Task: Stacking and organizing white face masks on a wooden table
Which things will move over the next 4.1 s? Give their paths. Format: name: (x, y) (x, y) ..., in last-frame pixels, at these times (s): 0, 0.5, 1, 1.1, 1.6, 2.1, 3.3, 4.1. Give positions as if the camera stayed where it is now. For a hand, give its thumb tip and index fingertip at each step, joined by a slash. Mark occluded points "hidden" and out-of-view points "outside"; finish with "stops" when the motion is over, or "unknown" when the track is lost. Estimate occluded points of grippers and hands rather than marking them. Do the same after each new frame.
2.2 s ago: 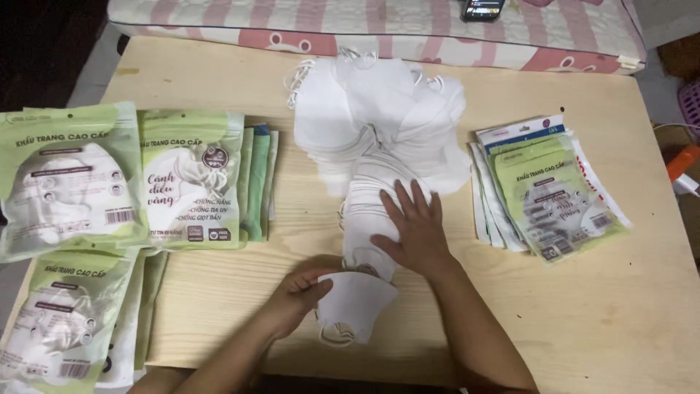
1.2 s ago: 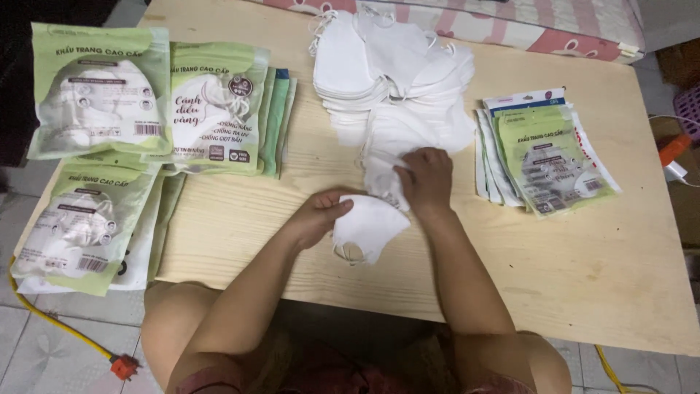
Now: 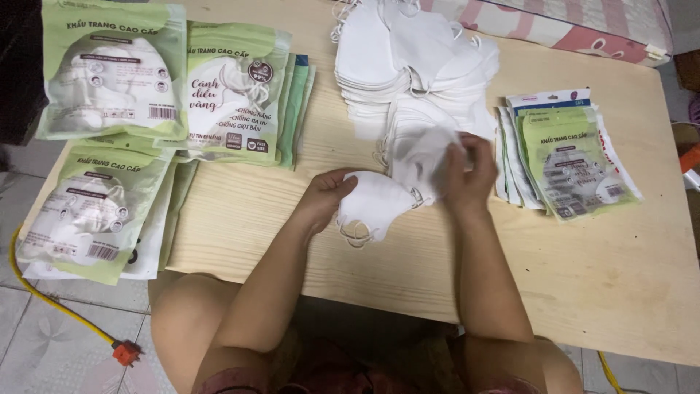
white face mask: (424, 161) (377, 200) hidden hidden hidden hidden hidden hidden
white face mask: hidden (425, 156) (425, 156) (417, 161) (436, 150) (412, 196) hidden hidden
white face mask: hidden hidden hidden hidden hidden hidden (420, 167) (439, 157)
right hand: (453, 147)/(459, 144) (382, 194)/(389, 169) (407, 162)/(410, 156) (415, 157)/(431, 138) (462, 145)/(474, 141) (420, 190)/(415, 176) (417, 178)/(438, 154) (451, 149)/(464, 147)

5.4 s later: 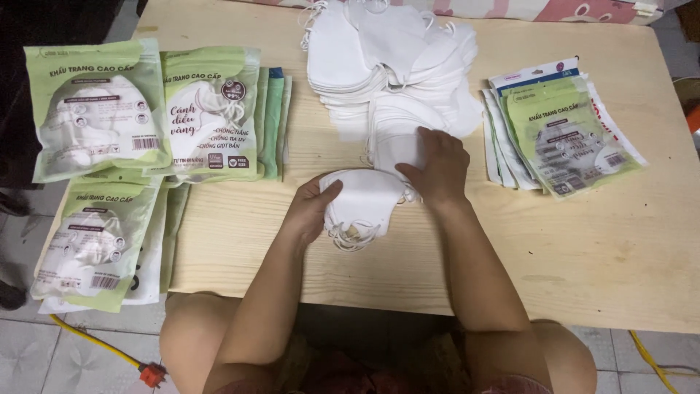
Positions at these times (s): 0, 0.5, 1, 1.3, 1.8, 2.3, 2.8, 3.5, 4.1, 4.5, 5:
white face mask: (402, 151) (408, 150) (363, 199) hidden hidden hidden hidden hidden hidden hidden hidden
white face mask: hidden hidden (409, 149) (404, 154) (404, 152) (367, 199) hidden hidden hidden hidden hidden
white face mask: hidden hidden hidden hidden hidden (408, 146) (404, 155) (390, 188) hidden hidden hidden
white face mask: hidden hidden hidden hidden hidden hidden hidden hidden (404, 145) (405, 147) (419, 136)
right hand: (402, 167)/(421, 131) (439, 132)/(439, 132) (376, 179)/(376, 173) (406, 156)/(421, 137) (433, 138)/(435, 136) (382, 181)/(382, 171) (411, 158)/(427, 137) (396, 166)/(402, 151) (418, 153)/(435, 129) (420, 154)/(434, 143) (460, 127)/(466, 122)

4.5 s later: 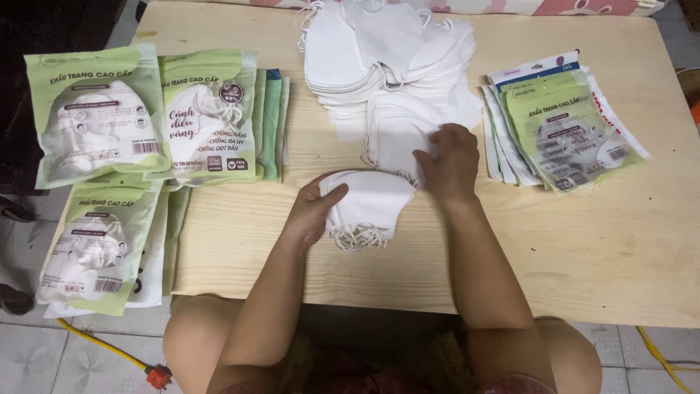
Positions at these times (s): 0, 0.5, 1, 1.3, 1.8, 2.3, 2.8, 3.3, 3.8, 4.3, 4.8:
bunch of white face masks: (365, 204) (367, 203) (363, 202) (365, 203) (366, 203) (367, 202) (368, 202) (368, 201) (345, 207) (352, 191) (358, 205)
white face mask: (405, 146) (418, 134) (368, 195) hidden hidden hidden hidden hidden hidden hidden hidden
white face mask: hidden hidden (404, 139) (404, 139) (403, 144) (404, 144) (409, 140) (373, 192) hidden hidden hidden
left hand: (350, 185)/(348, 171) (350, 184)/(349, 172) (349, 180)/(349, 173) (350, 184)/(348, 172) (351, 185)/(349, 172) (351, 184)/(349, 171) (351, 186)/(349, 172) (349, 182)/(344, 168) (317, 183)/(315, 166) (304, 176)/(324, 184) (314, 181)/(340, 183)
right hand: (420, 152)/(434, 141) (459, 124)/(465, 119) (389, 172)/(389, 164) (418, 152)/(435, 126) (417, 154)/(435, 131) (418, 155)/(435, 131) (439, 128)/(438, 131) (384, 174)/(385, 164) (381, 253)/(355, 166) (375, 213)/(377, 180) (373, 224)/(371, 188)

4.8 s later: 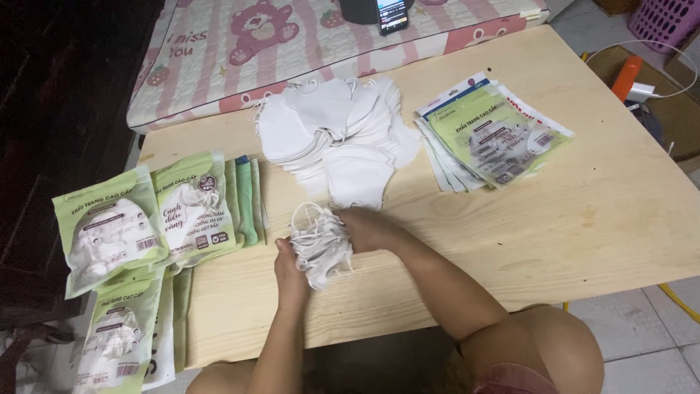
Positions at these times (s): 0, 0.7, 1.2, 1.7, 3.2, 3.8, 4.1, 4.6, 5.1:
bunch of white face masks: (322, 245) (321, 246) (311, 243) (304, 234) (307, 269) (305, 267) (313, 267) (310, 267) (304, 267)
left hand: (278, 235)/(306, 232) (267, 237)/(289, 224) (298, 244)/(292, 237) (282, 241)/(266, 222) (274, 235)/(303, 239) (273, 232)/(302, 230) (279, 238)/(307, 236) (276, 238)/(303, 235) (273, 234)/(302, 231)
right hand: (334, 258)/(329, 228) (325, 231)/(323, 223) (350, 200)/(337, 190) (318, 230)/(320, 215) (315, 253)/(304, 246) (316, 247)/(301, 237) (315, 259)/(301, 245) (310, 250)/(296, 245) (303, 261)/(284, 229)

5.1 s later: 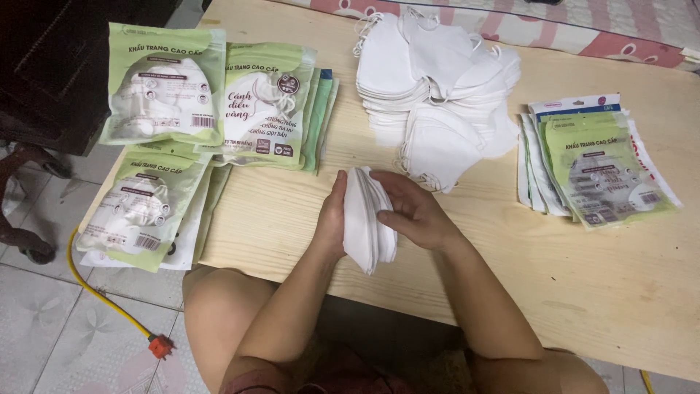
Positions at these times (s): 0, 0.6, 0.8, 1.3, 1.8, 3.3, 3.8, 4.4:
bunch of white face masks: (369, 219) (369, 217) (368, 217) (370, 217) (371, 217) (373, 216) (385, 219) (391, 205)
left hand: (345, 169)/(371, 178) (344, 175)/(367, 183) (348, 169)/(374, 177) (346, 172)/(368, 183) (345, 174)/(369, 185) (351, 170)/(368, 184) (379, 190)/(371, 186) (528, 232)/(534, 215)
right hand: (379, 215)/(373, 173) (373, 217)/(366, 198) (381, 210)/(372, 176) (377, 212)/(371, 191) (379, 207)/(373, 192) (382, 206)/(380, 163) (385, 210)/(380, 186) (410, 207)/(403, 189)

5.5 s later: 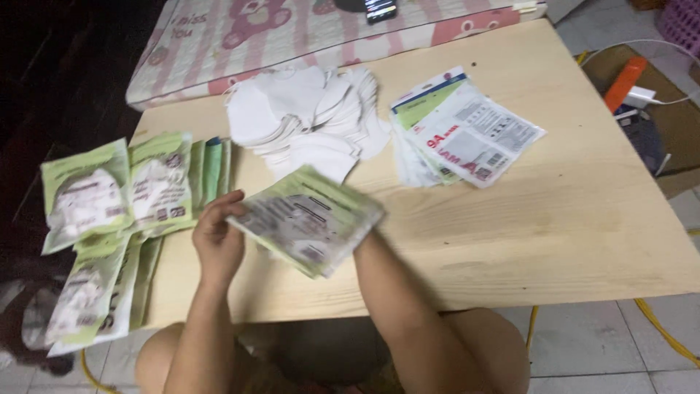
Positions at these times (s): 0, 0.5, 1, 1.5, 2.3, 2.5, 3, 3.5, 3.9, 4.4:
bunch of white face masks: hidden (309, 202) (304, 221) (297, 219) (318, 199) (325, 169) (329, 183) (296, 244) (298, 249) (276, 266)
green mask pouch: (306, 219) (269, 251) (245, 253) (417, 133) (263, 169) (238, 244) (264, 261) (252, 263) (245, 268) (238, 268)
white 9A mask pouch: (317, 225) (295, 229) (282, 223) (490, 138) (453, 154) stops
left hand: (238, 212)/(244, 215) (228, 245)/(229, 228) (276, 268)/(278, 246) (439, 178)/(438, 167) (220, 237)/(222, 202) (222, 304)/(233, 273) (291, 283)/(284, 267) (277, 259)/(277, 248) (259, 257)/(251, 237) (257, 260)/(240, 232)
right hand: (325, 186)/(314, 181) (300, 213)/(302, 195) (297, 218)/(296, 199) (306, 215)/(305, 196) (307, 201)/(311, 180) (335, 176)/(343, 161) (336, 183)/(345, 165) (303, 239)/(300, 216) (300, 242)/(298, 226) (264, 259)/(269, 239)

